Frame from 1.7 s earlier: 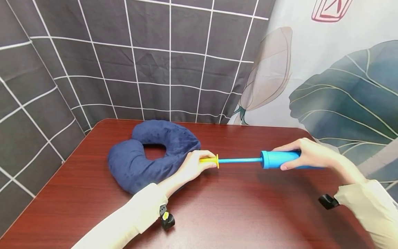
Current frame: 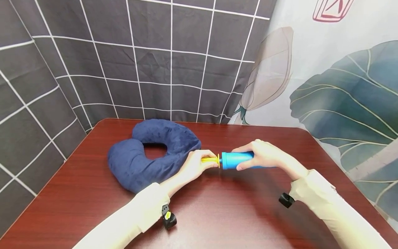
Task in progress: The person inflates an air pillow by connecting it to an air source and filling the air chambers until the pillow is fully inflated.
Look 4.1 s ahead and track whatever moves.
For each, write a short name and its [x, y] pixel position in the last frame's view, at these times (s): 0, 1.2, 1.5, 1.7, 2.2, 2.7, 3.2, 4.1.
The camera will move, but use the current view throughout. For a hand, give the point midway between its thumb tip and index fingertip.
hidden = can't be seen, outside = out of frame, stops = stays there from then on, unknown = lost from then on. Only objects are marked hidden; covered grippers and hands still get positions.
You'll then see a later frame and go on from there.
blue hand air pump with yellow nozzle: [237, 160] [279, 158] [274, 160] [268, 160] [249, 160] [233, 160] [240, 160] [275, 160]
right hand: [237, 162] [282, 159] [277, 160] [270, 162] [249, 161] [232, 162] [240, 161] [278, 160]

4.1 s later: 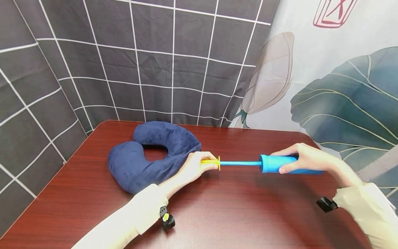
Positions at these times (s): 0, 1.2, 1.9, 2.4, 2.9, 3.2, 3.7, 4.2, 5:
blue hand air pump with yellow nozzle: [275, 164] [241, 161] [237, 162] [257, 163] [277, 165] [282, 164] [263, 164] [238, 159] [240, 160]
right hand: [278, 165] [239, 162] [238, 165] [260, 166] [281, 167] [285, 166] [263, 165] [237, 161] [240, 161]

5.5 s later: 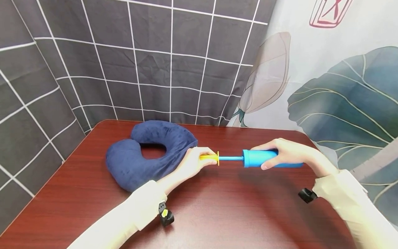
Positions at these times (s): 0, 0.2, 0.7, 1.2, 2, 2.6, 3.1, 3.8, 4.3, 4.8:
blue hand air pump with yellow nozzle: [258, 158] [267, 159] [280, 161] [264, 159] [234, 159] [242, 158] [261, 158] [282, 159] [263, 157] [240, 156]
right hand: [259, 160] [269, 161] [283, 162] [264, 160] [232, 160] [241, 160] [261, 159] [283, 159] [261, 157] [237, 157]

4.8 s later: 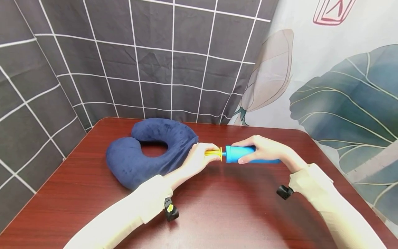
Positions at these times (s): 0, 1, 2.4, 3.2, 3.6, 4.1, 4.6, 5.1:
blue hand air pump with yellow nozzle: [241, 154] [246, 154] [283, 157] [271, 156] [265, 155] [257, 155] [248, 153] [240, 153]
right hand: [238, 156] [245, 156] [284, 158] [270, 157] [262, 156] [254, 156] [244, 155] [235, 155]

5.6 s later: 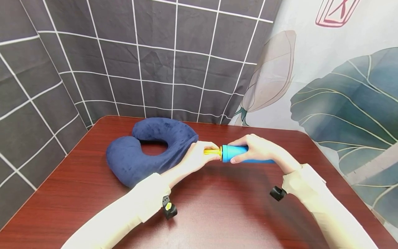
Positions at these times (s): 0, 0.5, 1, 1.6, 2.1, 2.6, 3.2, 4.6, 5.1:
blue hand air pump with yellow nozzle: [237, 154] [236, 155] [235, 154] [234, 155] [234, 156] [235, 157] [236, 157] [257, 146] [261, 148]
left hand: [223, 153] [218, 144] [208, 136] [189, 153] [188, 153] [187, 153] [186, 154] [186, 150] [185, 150]
right hand: [231, 156] [229, 156] [227, 155] [225, 156] [223, 160] [224, 160] [226, 161] [251, 144] [254, 145]

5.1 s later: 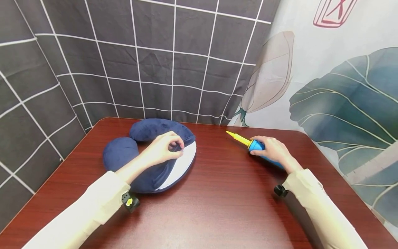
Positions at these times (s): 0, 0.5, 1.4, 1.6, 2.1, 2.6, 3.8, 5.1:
right hand: [254, 146] [255, 147] [256, 142] [251, 140] [225, 141] [201, 148] [187, 151] [183, 155]

